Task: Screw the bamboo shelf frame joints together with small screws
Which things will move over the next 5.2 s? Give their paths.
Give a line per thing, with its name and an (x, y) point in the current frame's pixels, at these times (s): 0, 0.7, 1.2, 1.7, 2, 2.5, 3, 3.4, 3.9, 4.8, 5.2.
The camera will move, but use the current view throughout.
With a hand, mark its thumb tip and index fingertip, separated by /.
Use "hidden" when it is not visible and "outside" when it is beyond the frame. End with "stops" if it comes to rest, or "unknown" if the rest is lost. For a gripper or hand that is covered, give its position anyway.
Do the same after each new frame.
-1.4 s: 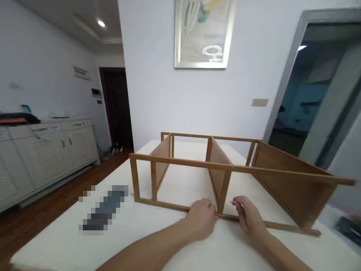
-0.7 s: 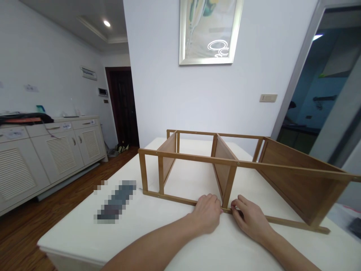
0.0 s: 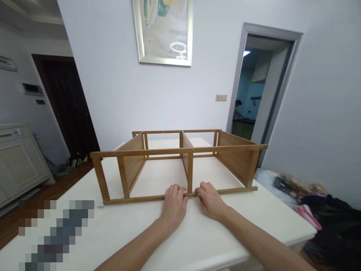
small metal hex key: (193, 195) (198, 188) stops
left hand: (185, 197)/(187, 194) (188, 182)/(196, 185) (195, 196)/(196, 188) (197, 201)/(197, 188) (197, 200)/(197, 189) (198, 195)/(198, 187) (199, 194)/(198, 189) stops
right hand: (200, 194)/(196, 195) (202, 189)/(199, 186) (203, 190)/(196, 187) (201, 191)/(194, 187) (201, 191)/(195, 190) stops

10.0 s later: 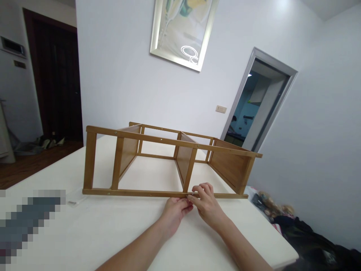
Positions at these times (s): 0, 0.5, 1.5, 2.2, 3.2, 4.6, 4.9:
bamboo shelf frame: (185, 160) (185, 160) (185, 160) (185, 160) (187, 161) (179, 166) (179, 165)
small metal hex key: (188, 196) (188, 197) (190, 201) (190, 199) (186, 187) (175, 185) (133, 162)
left hand: (194, 200)/(193, 197) (193, 200)/(191, 198) (193, 199)/(191, 198) (192, 200)/(190, 198) (192, 211)/(192, 197) (120, 161)/(122, 146) (130, 157)/(130, 151)
right hand: (197, 195)/(189, 198) (188, 195)/(189, 199) (194, 201)/(193, 206) (195, 201)/(192, 205) (190, 183)/(187, 186) (185, 196)/(175, 188) (146, 162)/(134, 161)

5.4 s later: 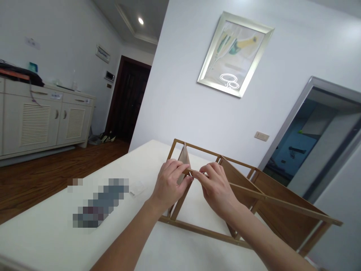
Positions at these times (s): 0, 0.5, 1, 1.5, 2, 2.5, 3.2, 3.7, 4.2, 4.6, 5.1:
small metal hex key: (191, 174) (192, 173) (194, 176) (193, 177) (191, 174) (188, 190) (170, 222) stops
left hand: (189, 175)/(191, 166) (188, 173)/(191, 166) (189, 173)/(191, 166) (189, 173)/(191, 166) (188, 172)/(191, 167) (186, 187)/(190, 167) (163, 219)/(166, 220) (167, 225)/(167, 220) stops
right hand: (201, 174)/(192, 174) (197, 171)/(192, 176) (197, 177)/(196, 178) (199, 180)/(195, 179) (198, 179)/(192, 176) (198, 193)/(190, 191) (176, 226)/(173, 229) stops

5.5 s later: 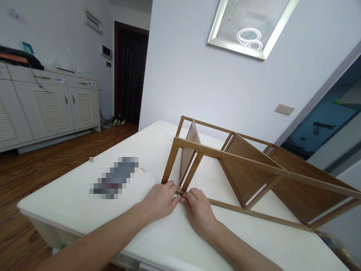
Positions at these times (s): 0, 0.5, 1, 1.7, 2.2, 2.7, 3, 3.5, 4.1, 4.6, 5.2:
bamboo shelf frame: (247, 167) (246, 167) (247, 168) (248, 168) (248, 169) (250, 170) (244, 169) (232, 163) (226, 163) (220, 156) (212, 154)
small metal hex key: (180, 196) (179, 195) (178, 194) (180, 195) (181, 197) (180, 196) (178, 203) (247, 224) (276, 228) (262, 233) (283, 250)
left hand: (179, 196)/(177, 193) (176, 194)/(177, 191) (177, 194)/(178, 191) (177, 194)/(177, 190) (177, 194)/(177, 190) (172, 189)/(177, 190) (166, 182)/(170, 182) (166, 168)/(164, 171) (234, 201)/(240, 200) (218, 192)/(218, 197) (259, 234)/(252, 226)
right hand: (184, 197)/(183, 201) (183, 196)/(181, 198) (184, 194)/(184, 197) (187, 198)/(184, 201) (187, 198)/(186, 203) (185, 198)/(184, 202) (189, 204)/(186, 205) (261, 230)/(253, 234) (288, 234)/(279, 235) (275, 240)/(266, 240) (299, 264)/(285, 254)

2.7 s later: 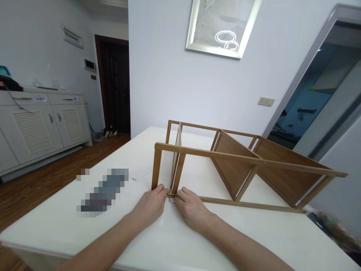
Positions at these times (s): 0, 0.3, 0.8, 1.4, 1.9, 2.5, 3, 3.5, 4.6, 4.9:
bamboo shelf frame: (234, 163) (229, 164) (215, 159) (216, 160) (207, 154) (201, 154) stops
small metal hex key: (171, 199) (169, 206) (235, 216) (266, 214) (252, 222) (271, 235) (266, 233) (264, 230) (265, 232) (268, 230)
left hand: (164, 194)/(169, 194) (158, 188)/(163, 187) (156, 174)/(156, 177) (226, 195)/(232, 193) (209, 189)/(211, 194) (249, 223)/(244, 217) (262, 236)/(254, 227) (259, 231)/(253, 225) stops
right hand: (176, 201)/(177, 205) (180, 206)/(178, 208) (248, 220)/(241, 224) (276, 218)/(270, 221) (264, 226)/(256, 228) (286, 245)/(273, 238) (279, 242)/(270, 240) (278, 242)/(268, 240) (273, 234)/(270, 232) (272, 231)/(271, 230)

